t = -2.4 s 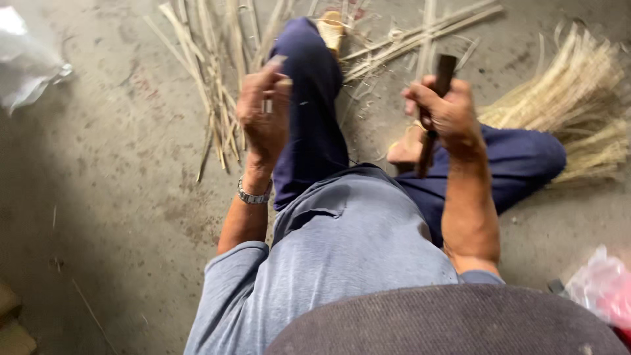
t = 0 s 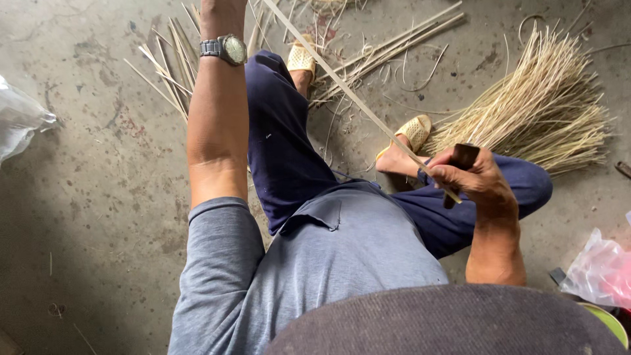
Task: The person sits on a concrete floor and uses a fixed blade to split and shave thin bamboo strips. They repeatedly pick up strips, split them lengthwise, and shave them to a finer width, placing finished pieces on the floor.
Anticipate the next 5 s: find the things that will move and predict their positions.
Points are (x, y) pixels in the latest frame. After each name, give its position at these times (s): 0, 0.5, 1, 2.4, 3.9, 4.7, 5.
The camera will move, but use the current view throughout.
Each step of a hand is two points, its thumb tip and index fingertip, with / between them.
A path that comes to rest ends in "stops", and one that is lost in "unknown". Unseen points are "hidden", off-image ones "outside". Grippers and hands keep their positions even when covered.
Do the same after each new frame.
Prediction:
dark knife with wooden handle: (457, 175) (472, 177) (466, 166) (391, 177) stops
long flat bamboo strip: (350, 94) (358, 102) hidden (374, 158) stops
right hand: (435, 172)/(432, 170) (445, 180)/(442, 176) (466, 121)/(452, 123) (384, 185)/(383, 156) (384, 184)/(384, 156) (382, 189)/(384, 169) (381, 186)/(383, 166)

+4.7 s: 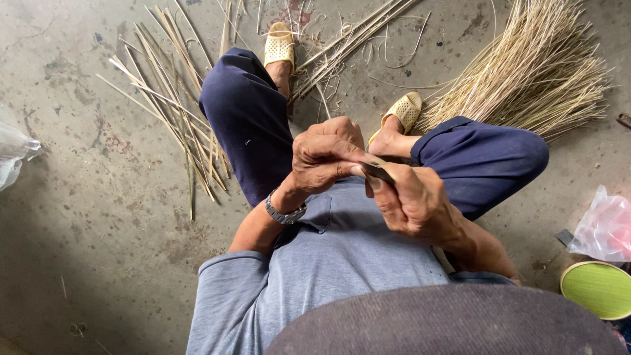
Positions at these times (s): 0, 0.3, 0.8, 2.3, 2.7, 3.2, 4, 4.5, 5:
dark knife with wooden handle: (381, 175) (381, 172) (401, 157) (498, 144) (456, 176) (428, 164) (393, 170) stops
long flat bamboo strip: (355, 152) (359, 150) (337, 132) (363, 87) (398, 126) (371, 132) (373, 153) (374, 153) (365, 152)
left hand: (364, 175)/(367, 155) (354, 166)/(361, 152) (325, 140)/(330, 133) (401, 115)/(410, 85) (396, 140)/(411, 120) (362, 145)/(371, 136) (370, 167)/(377, 151) (371, 165)/(377, 150) (375, 169)/(377, 152)
right hand: (373, 182)/(372, 162) (372, 179)/(371, 159) (382, 147)/(379, 138) (473, 115)/(468, 112) (468, 135)/(447, 123) (421, 156)/(407, 144) (386, 178)/(382, 157) (384, 178)/(382, 153) (384, 177)/(385, 162)

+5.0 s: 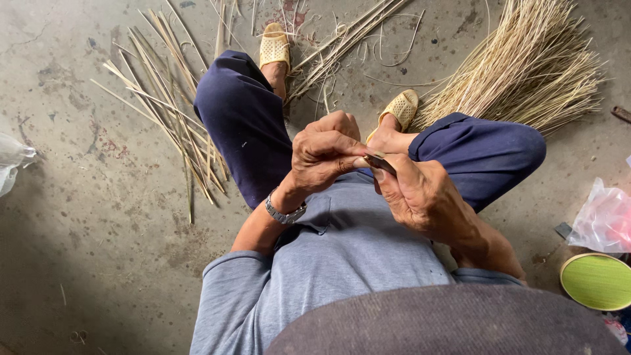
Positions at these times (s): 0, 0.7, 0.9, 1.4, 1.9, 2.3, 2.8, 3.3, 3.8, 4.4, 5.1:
dark knife with wooden handle: (384, 166) (382, 165) (380, 169) (379, 159) (374, 147) (379, 141) (404, 135) (398, 145) (355, 151) (366, 156) (361, 163)
long flat bamboo strip: (357, 151) (350, 144) (338, 141) (322, 123) (321, 127) (345, 136) (366, 126) (283, 88) (268, 110) (261, 124) (247, 128)
left hand: (368, 168)/(369, 151) (363, 165)/(365, 150) (362, 169)/(361, 152) (367, 163)/(358, 151) (365, 152)/(352, 145) (365, 143)/(358, 138) (387, 129)/(386, 83) (394, 116)/(375, 30) (326, 89)/(304, 61) (338, 106)/(309, 61) (318, 112)/(304, 75)
right hand: (376, 176)/(377, 161) (374, 176)/(373, 163) (374, 180)/(374, 168) (377, 177)/(383, 164) (377, 163)/(377, 150) (374, 153)/(380, 119) (393, 145)/(395, 122) (386, 128)/(372, 105) (333, 111)/(325, 107) (334, 119)/(326, 110) (330, 123)/(319, 114)

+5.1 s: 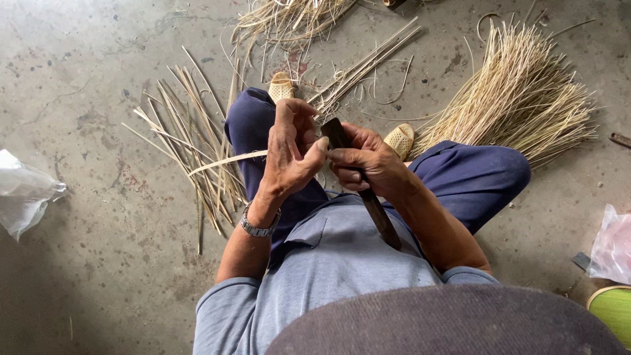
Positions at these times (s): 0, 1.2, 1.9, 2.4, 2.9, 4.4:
dark knife with wooden handle: (362, 184) (369, 173) (365, 157) (359, 155) (354, 161) (351, 140)
long flat bamboo strip: (261, 154) (265, 151) (275, 158) (273, 160) (286, 155) (287, 115)
left hand: (322, 140)/(310, 110) (326, 123)/(320, 112) (333, 131)/(326, 123) (309, 130)/(308, 126) (326, 129)/(323, 120) (279, 111)/(283, 110)
right hand: (333, 149)/(324, 142) (348, 127)/(340, 117) (354, 112)/(345, 121) (349, 113)/(345, 125) (354, 124)/(332, 108) (360, 93)/(348, 100)

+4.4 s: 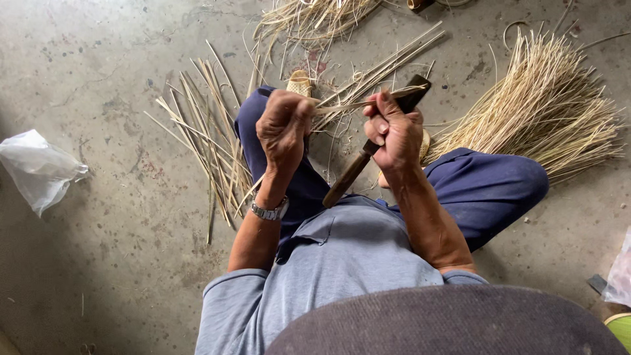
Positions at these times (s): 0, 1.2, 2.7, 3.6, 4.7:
dark knife with wooden handle: (376, 141) (373, 139) (354, 138) (358, 146) (343, 141)
long flat bamboo strip: (311, 110) (333, 112) (307, 105) stops
left hand: (303, 106)/(307, 106) (333, 123)/(329, 114) (301, 110)/(298, 107) (287, 108)/(289, 107) (306, 117)/(299, 111)
right hand: (388, 93)/(376, 99) (376, 95)/(372, 101) (348, 94)/(342, 97) (352, 101)/(339, 98) (331, 101)/(325, 103)

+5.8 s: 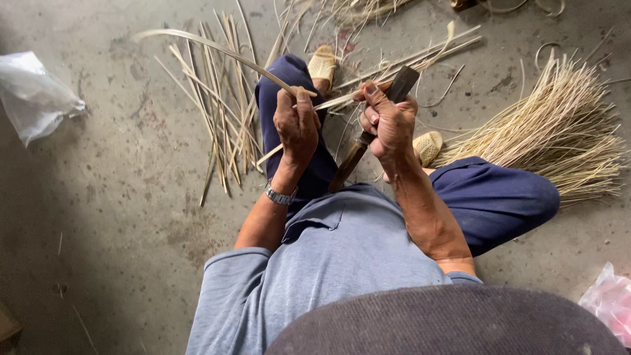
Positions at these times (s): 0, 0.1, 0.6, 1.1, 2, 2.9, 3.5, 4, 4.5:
dark knife with wooden handle: (372, 130) (372, 131) (379, 136) (359, 128) (369, 132) (380, 129) (446, 129) (442, 47) (413, 130)
long flat bamboo strip: (232, 53) (213, 55) (267, 81) (318, 85) (196, 83) (283, 75) (113, 47) (193, 80) (287, 67)
thin pale bamboo sliver: (355, 97) (353, 97) (361, 102) (340, 102) (348, 103) (355, 103) (414, 86) hidden hidden
left hand: (301, 90)/(307, 96) (291, 91)/(298, 95) (296, 100)/(299, 101) (321, 98)/(316, 94) (296, 106)/(295, 108) (302, 112)/(301, 109) (192, 94)/(206, 85) (237, 87)/(234, 73) (360, 100)/(364, 90)
right hand: (372, 86)/(368, 87) (374, 87)/(372, 88) (382, 92)/(378, 95) (345, 89)/(342, 96) (362, 93)/(369, 99) (382, 91)/(388, 99) (471, 94)/(476, 102) outside/(412, 5) (400, 88)/(392, 98)

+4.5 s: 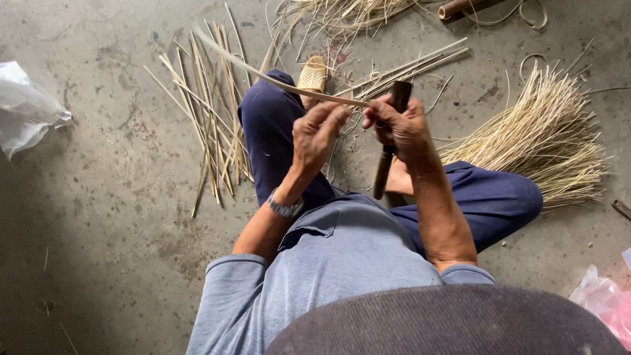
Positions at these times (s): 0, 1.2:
dark knife with wooden handle: (391, 140) (418, 185)
long flat bamboo strip: (276, 83) (321, 128)
left hand: (343, 113)/(347, 104) (309, 140)/(322, 129)
right hand: (379, 102)/(372, 111) (439, 142)/(431, 140)

